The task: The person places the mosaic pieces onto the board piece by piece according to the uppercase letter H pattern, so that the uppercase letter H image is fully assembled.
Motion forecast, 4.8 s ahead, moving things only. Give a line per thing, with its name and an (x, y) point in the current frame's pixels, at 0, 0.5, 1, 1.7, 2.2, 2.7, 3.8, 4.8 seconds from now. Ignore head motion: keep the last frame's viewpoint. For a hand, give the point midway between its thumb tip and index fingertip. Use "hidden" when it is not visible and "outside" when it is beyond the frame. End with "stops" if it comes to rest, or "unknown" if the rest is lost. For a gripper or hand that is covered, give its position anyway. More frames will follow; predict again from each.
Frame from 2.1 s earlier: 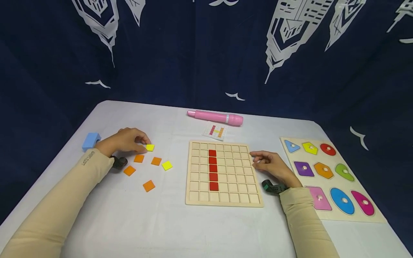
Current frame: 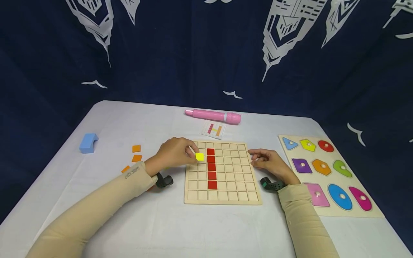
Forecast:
yellow square tile: (199, 157) (211, 160) (219, 164) (220, 167) stops
left hand: (202, 158) (213, 161) (221, 164) (223, 168) (222, 167) (209, 162) (180, 152) (168, 163)

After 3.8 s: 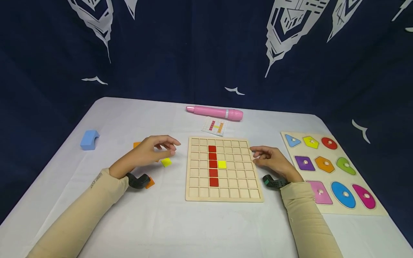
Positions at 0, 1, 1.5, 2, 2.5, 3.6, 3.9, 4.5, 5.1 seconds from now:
yellow square tile: (166, 162) (167, 162) (169, 162) (174, 156) (189, 154) (223, 161) (228, 164) (232, 164) (231, 165)
left hand: (181, 149) (169, 160) (170, 163) (174, 157) (188, 156) (224, 162) (229, 165) stops

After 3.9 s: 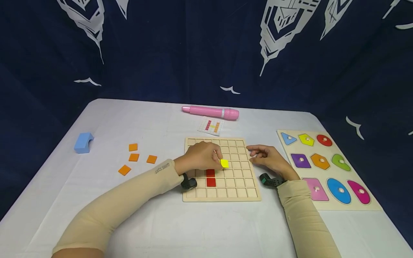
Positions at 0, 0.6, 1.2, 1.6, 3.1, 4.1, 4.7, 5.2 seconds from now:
left hand: (226, 164) (229, 164) (227, 165) (223, 167) (154, 134) (134, 150) (135, 147) (141, 146)

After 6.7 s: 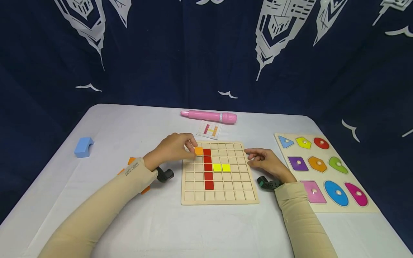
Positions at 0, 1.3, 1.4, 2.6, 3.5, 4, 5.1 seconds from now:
orange square tile: (199, 150) (229, 147) (230, 146) (231, 152) stops
left hand: (199, 152) (231, 148) (232, 148) (232, 153) (232, 152) (232, 152) (211, 166)

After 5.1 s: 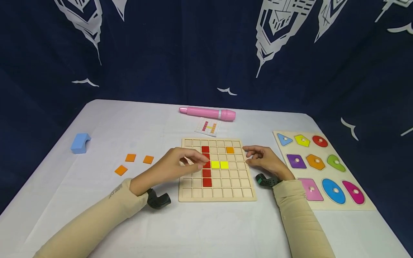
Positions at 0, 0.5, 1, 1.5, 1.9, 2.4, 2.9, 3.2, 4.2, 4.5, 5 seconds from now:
orange square tile: (121, 170) (121, 170) (121, 170) (121, 170) (121, 170) (121, 170) (123, 169) (127, 170) (164, 153) (178, 152) (198, 151)
left hand: (209, 164) (175, 165) (145, 153) (133, 151) (127, 161) (122, 168) (125, 170) (128, 170) (165, 156) (177, 154) (198, 153)

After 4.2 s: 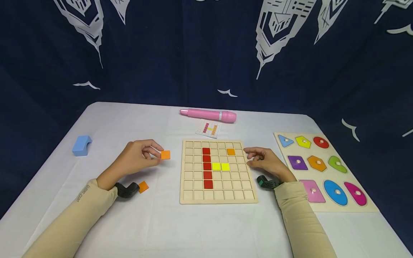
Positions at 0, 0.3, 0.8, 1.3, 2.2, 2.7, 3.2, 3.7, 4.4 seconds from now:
orange square tile: (165, 155) (179, 153) (199, 153) (215, 155) (235, 151) (234, 152) (232, 156) stops
left hand: (166, 157) (178, 155) (199, 155) (216, 156) (237, 153) (236, 153) (234, 156) (235, 157) (238, 154)

